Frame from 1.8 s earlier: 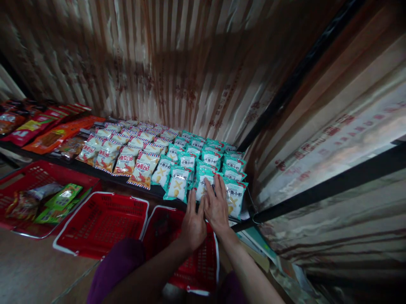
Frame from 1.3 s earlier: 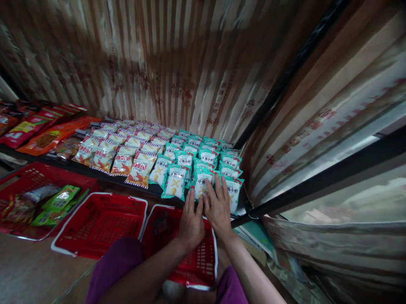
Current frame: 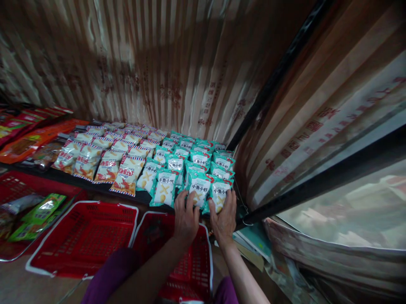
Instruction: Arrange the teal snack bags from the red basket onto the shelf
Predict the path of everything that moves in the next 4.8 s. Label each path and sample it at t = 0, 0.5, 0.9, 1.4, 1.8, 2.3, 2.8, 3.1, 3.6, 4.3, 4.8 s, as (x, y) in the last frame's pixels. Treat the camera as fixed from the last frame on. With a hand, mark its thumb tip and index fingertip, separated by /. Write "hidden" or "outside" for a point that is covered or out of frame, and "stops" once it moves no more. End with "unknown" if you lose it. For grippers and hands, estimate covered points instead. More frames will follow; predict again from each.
left hand: (195, 206)/(194, 193) (199, 199)/(189, 183) (198, 200)/(191, 186) (204, 200)/(191, 182) (204, 192)/(201, 176) (196, 156)/(198, 150) (202, 156)/(201, 152) (202, 154)/(201, 154) (203, 154)/(201, 155) (198, 160)/(193, 153) (205, 190)/(196, 172)

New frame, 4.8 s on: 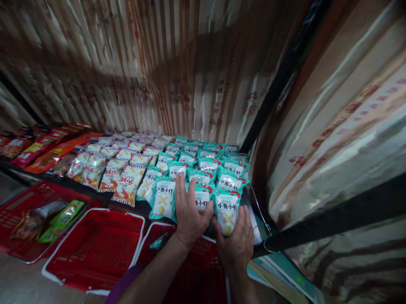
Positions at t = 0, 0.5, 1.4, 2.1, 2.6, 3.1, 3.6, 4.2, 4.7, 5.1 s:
left hand: (208, 202)/(194, 180) (216, 202)/(209, 182) (225, 224)/(217, 200) (227, 223)/(217, 198) (226, 222)/(218, 199) (227, 223)/(218, 198) (227, 222)/(218, 199) stops
right hand: (213, 220)/(241, 207) (220, 217)/(239, 203) (218, 162)/(216, 152) (211, 159)/(209, 163) (207, 153)/(204, 150) (208, 153)/(205, 155) (195, 153)/(196, 150) (195, 159)/(197, 153) (212, 152)/(216, 143) (228, 159)/(235, 156)

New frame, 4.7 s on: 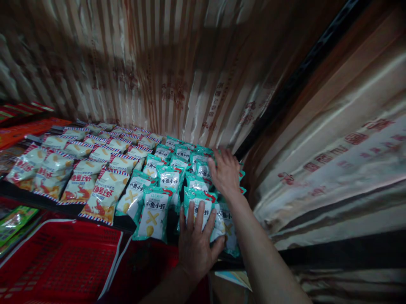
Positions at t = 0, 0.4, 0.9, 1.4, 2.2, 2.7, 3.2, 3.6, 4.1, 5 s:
teal and white snack bag: (199, 212) (199, 212) (198, 213) (196, 215) (195, 216) (174, 241) stops
teal and white snack bag: (153, 215) (153, 215) (153, 215) (153, 215) (153, 215) (153, 215) (153, 215) (153, 215) (153, 213) (153, 206)
left hand: (221, 236)/(216, 212) (222, 236)/(216, 212) (222, 236)/(216, 212) (221, 237)/(215, 211) (216, 245)/(211, 218) (195, 270)/(199, 245) unknown
right hand: (210, 161)/(213, 150) (224, 168)/(228, 165) (231, 170)/(235, 164) unknown

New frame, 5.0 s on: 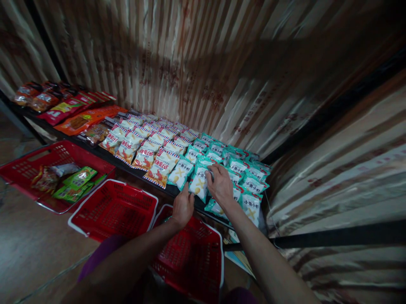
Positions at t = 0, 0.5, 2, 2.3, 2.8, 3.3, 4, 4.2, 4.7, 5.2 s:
left hand: (191, 194)/(189, 183) (194, 196)/(192, 181) (196, 197)/(195, 182) (196, 198)/(195, 184) (184, 201)/(185, 189) (177, 199)/(177, 182) (178, 198)/(180, 182) (175, 198)/(177, 182) (165, 199)/(164, 182) (165, 195)/(163, 177)
right hand: (207, 171)/(207, 167) (211, 181)/(213, 172) (212, 198)/(222, 186) (211, 201)/(221, 188) (205, 195)/(209, 180) (184, 180)/(183, 169) (184, 176)/(184, 167) (183, 176)/(183, 166) (176, 171)/(175, 162) (172, 158)/(171, 153)

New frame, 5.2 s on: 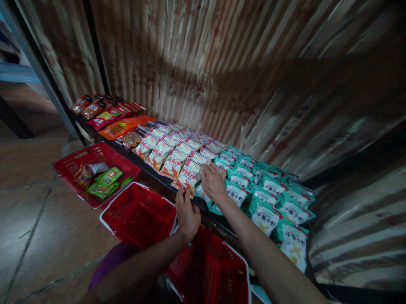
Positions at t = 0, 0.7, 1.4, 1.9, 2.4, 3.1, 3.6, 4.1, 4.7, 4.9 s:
left hand: (192, 208)/(190, 189) (192, 205)/(189, 187) (192, 202)/(188, 187) (205, 215)/(207, 200) (231, 229)/(236, 213) (235, 225)/(239, 210) (237, 227)/(244, 214) (250, 242)/(259, 228) stops
right hand: (202, 171)/(200, 166) (193, 178)/(190, 170) (196, 189)/(193, 178) (222, 217)/(220, 204) (257, 236)/(262, 218) (246, 229)/(254, 217) (252, 235)/(257, 220) (289, 207)/(294, 194) (280, 183)/(278, 176) (275, 178)/(272, 173)

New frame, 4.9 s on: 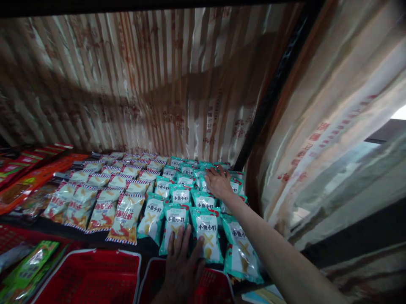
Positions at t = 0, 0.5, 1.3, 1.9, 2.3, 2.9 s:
left hand: (203, 258)/(202, 239) (205, 256)/(203, 237) (207, 249)/(202, 235) (205, 250)/(202, 234) (203, 255)/(201, 234) (202, 259)/(200, 236)
right hand: (207, 176)/(205, 171) (187, 167)/(186, 165) (162, 163)/(161, 163) (153, 168)/(150, 168) (153, 174)/(149, 178) (129, 203)/(123, 195)

